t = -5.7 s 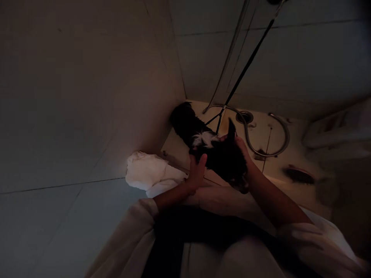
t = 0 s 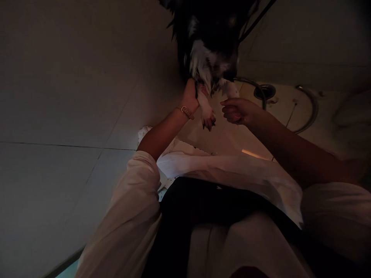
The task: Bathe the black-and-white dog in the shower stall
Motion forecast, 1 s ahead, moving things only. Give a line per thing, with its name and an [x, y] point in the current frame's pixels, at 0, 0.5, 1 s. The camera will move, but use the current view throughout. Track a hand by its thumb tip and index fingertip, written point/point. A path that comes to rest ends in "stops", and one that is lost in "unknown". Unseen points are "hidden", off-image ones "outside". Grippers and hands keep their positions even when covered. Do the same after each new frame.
black-and-white dog: [210, 39] [207, 50] [202, 56]
right hand: [217, 104]/[231, 103] [226, 70]/[224, 78] [224, 58]/[214, 62]

